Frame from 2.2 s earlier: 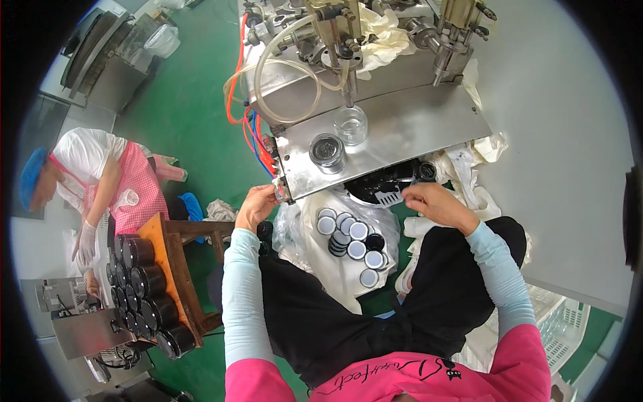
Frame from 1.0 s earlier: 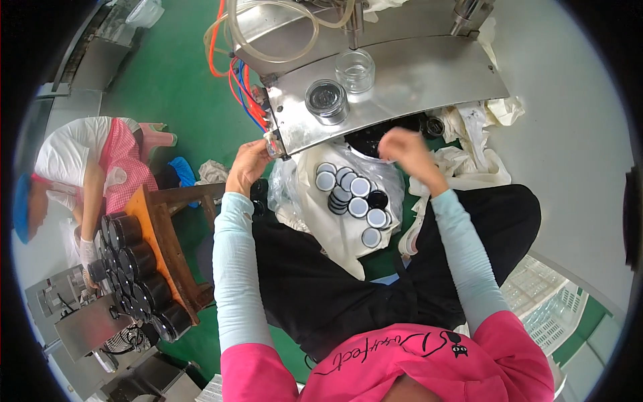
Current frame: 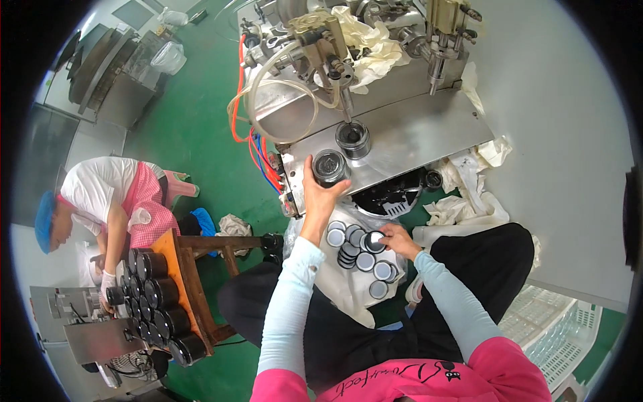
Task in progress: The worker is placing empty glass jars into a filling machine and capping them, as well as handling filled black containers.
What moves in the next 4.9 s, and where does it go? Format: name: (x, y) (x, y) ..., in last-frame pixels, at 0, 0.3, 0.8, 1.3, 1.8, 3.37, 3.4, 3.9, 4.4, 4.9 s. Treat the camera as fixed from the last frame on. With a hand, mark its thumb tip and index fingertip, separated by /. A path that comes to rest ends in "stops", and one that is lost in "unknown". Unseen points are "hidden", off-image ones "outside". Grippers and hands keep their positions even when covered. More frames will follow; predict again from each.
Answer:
glass jar of dark paste: (330, 168) (335, 187) (336, 244) (363, 380) (341, 297) (270, 282) (270, 283) hidden hidden hidden
black lid with white lining: (375, 241) (379, 210) (313, 278) outside (289, 352) (266, 279) (267, 280) hidden hidden hidden
left hand: (349, 183)/(314, 157) (355, 198)/(327, 173) (365, 241)/(329, 207) (366, 366)/(387, 315) (380, 298)/(358, 248) (276, 274)/(266, 282) (279, 273)/(269, 282) (282, 268)/(265, 269) (246, 227)/(255, 224) (233, 243)/(237, 241)
right hand: (381, 239)/(379, 230) (391, 195)/(381, 182) (343, 238)/(325, 222) (371, 391)/(350, 387) (347, 293)/(332, 276) (412, 248)/(410, 246) (414, 248)/(412, 246) (410, 249)/(407, 243) (572, 351)/(566, 346) (551, 318)/(559, 311)

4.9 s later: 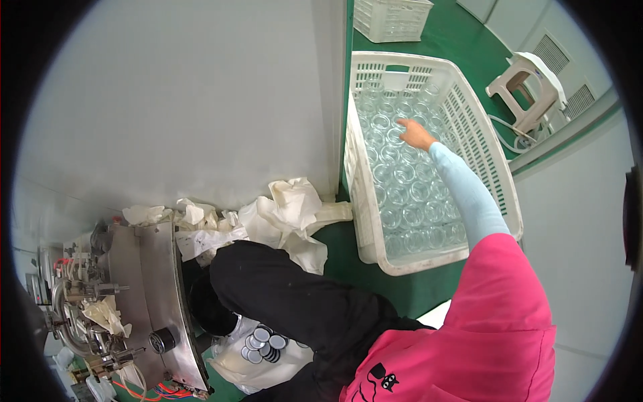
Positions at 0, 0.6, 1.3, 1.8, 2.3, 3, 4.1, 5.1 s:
left hand: outside (185, 373)/(170, 358) (216, 63)/(279, 4) (197, 79)/(229, 32) unknown
right hand: (402, 135)/(398, 121) (389, 107)/(387, 104) (426, 108)/(427, 103) (424, 120)/(425, 118) (397, 165)/(402, 151) (425, 190)/(415, 185) (462, 227)/(457, 212) (451, 164)/(440, 159)

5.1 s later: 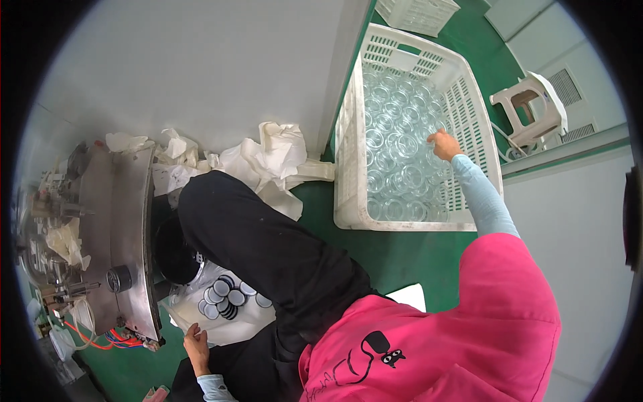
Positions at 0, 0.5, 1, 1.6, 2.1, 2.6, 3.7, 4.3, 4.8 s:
glass jar: hidden hidden hidden (172, 204) (142, 194) (131, 203) (121, 279) stops
glass jar: hidden hidden hidden (124, 225) (116, 200) (104, 216) stops
empty glass jar: hidden hidden hidden (127, 176) (117, 170) (112, 179) stops
empty glass jar: hidden hidden hidden (138, 188) (125, 191) (116, 193) stops
left hand: (203, 332)/(194, 323) (204, 326)/(196, 317) (207, 322)/(199, 313) (206, 322)/(196, 315) (199, 335)/(191, 327) (147, 292)/(129, 298) (149, 345)/(141, 355) (159, 337)/(162, 332) (149, 362)/(147, 358)
right hand: (439, 147)/(428, 140) (420, 152)/(416, 128) (429, 152)/(423, 141) (164, 177)/(151, 178) (133, 184)/(126, 185) (143, 205)/(137, 202) (127, 272)/(121, 271) (203, 264)/(202, 264) (260, 288)/(262, 287)

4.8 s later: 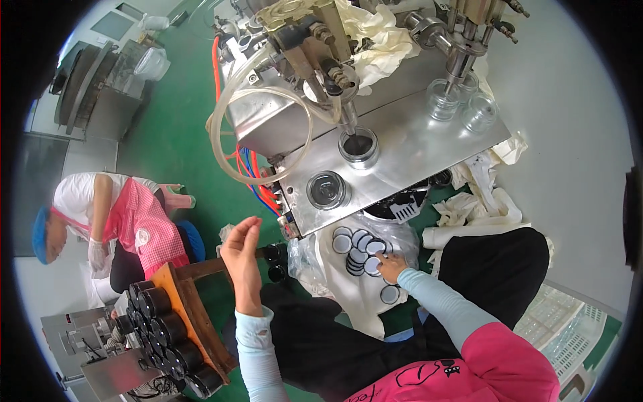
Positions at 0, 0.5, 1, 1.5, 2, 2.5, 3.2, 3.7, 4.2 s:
glass jar: (328, 191) (320, 189) (331, 180) (332, 183) (332, 182) (329, 216) (362, 325) (381, 390) (367, 392)
black lid with white lining: (376, 247) (376, 248) (376, 248) (375, 247) (374, 245) (379, 235) (343, 369) outside outside
left hand: (254, 225)/(253, 216) (349, 204)/(301, 174) (358, 193)/(310, 167) (357, 195)/(312, 169) (360, 192)/(314, 168) (354, 222)/(312, 195) (386, 304)/(354, 276) (396, 385)/(398, 344) (391, 380)/(377, 352)
right hand: (383, 271)/(382, 270) (383, 265)/(381, 263) (387, 257)/(384, 252) (384, 258)/(378, 252) (383, 254)/(382, 252) (387, 218)/(381, 210) (364, 332)/(342, 315) (394, 390)/(374, 394) (378, 395)/(357, 393)

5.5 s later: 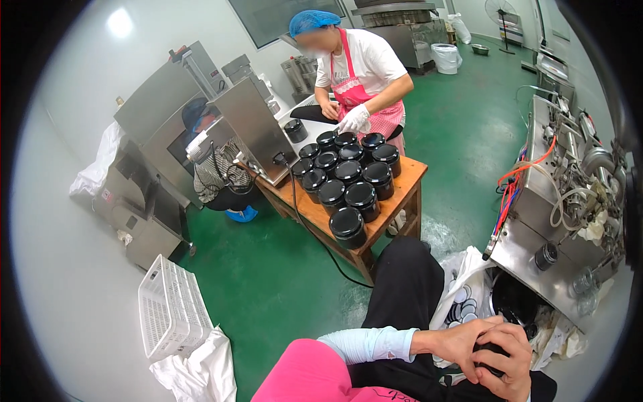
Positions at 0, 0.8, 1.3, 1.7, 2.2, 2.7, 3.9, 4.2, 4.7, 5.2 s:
glass jar: (489, 360) (489, 358) (491, 358) (482, 376) (494, 349) (485, 317) (525, 231) stops
glass jar: (545, 256) (545, 256) (545, 256) (545, 256) (545, 256) (545, 256) (545, 256) (544, 253) (527, 265) (532, 263)
glass jar: (586, 281) (586, 281) (586, 281) (586, 281) (586, 281) (586, 281) (586, 281) (575, 282) (549, 256) (550, 253)
black lid with white lining: (492, 359) (491, 362) (497, 358) (489, 379) (501, 348) (475, 320) (528, 226) stops
left hand: (473, 381)/(498, 349) (475, 381)/(498, 350) (472, 379)/(495, 348) (464, 400)/(495, 375) (476, 375)/(502, 343) (480, 337)/(493, 304) (529, 264)/(535, 226) (542, 268)/(542, 235) (523, 282)/(521, 253) (479, 229)/(471, 219)
right hand: (485, 369)/(485, 357) (479, 370)/(484, 356) (480, 372)/(480, 360) (487, 392)/(484, 387) (485, 368)/(484, 355) (475, 319)/(480, 308) (571, 291)/(584, 279) (569, 289)/(576, 281) (548, 266)/(549, 261) (552, 270)/(555, 260)

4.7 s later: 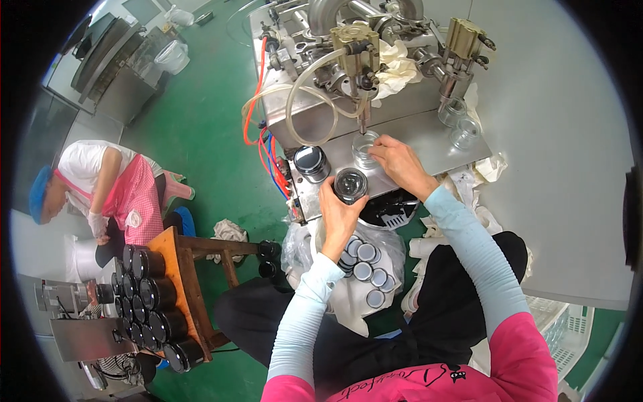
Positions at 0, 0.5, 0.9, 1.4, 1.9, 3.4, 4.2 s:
glass jar: (350, 186) (348, 187) (348, 187) (348, 187) (348, 187) (349, 191) (348, 250)
black lid with white lining: (367, 252) (367, 252) (367, 252) (367, 252) (367, 252) (361, 254) (350, 245)
thin metal spatula: hidden hidden (412, 204) (405, 203) (395, 209) hidden hidden
left hand: (365, 197)/(335, 177) (277, 203)/(264, 201) (292, 204)/(299, 203) (272, 205)/(274, 202) (310, 193)/(295, 176) (365, 212)/(331, 176) (371, 250)/(340, 219)
right hand: (376, 156)/(373, 150) (384, 160)/(377, 148) (430, 204)/(425, 196) (421, 206)/(415, 202) (412, 213)/(404, 208) (363, 253)/(365, 252) (348, 251)/(339, 223)

